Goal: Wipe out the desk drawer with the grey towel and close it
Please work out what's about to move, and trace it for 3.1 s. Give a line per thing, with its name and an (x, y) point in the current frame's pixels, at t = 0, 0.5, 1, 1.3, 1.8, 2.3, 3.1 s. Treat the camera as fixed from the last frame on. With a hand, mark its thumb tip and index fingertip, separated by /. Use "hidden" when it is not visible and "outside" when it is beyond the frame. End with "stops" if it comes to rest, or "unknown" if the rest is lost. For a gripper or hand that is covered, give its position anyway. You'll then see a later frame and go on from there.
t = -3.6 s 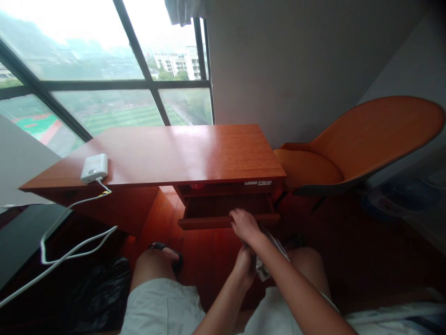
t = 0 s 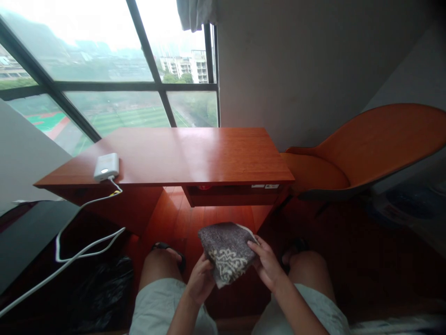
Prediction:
grey patterned towel: (227, 252) (232, 256) (221, 228) (236, 146) (237, 161) (236, 162) (233, 164)
left hand: (216, 266)/(215, 250) (228, 258)/(226, 250) (217, 229)/(215, 223) (231, 175)/(241, 158) (235, 175)/(231, 166) (230, 161)/(225, 153) (238, 228)/(244, 213)
right hand: (248, 244)/(247, 239) (246, 246)/(246, 240) (253, 267)/(253, 264) (250, 270)/(250, 268) stops

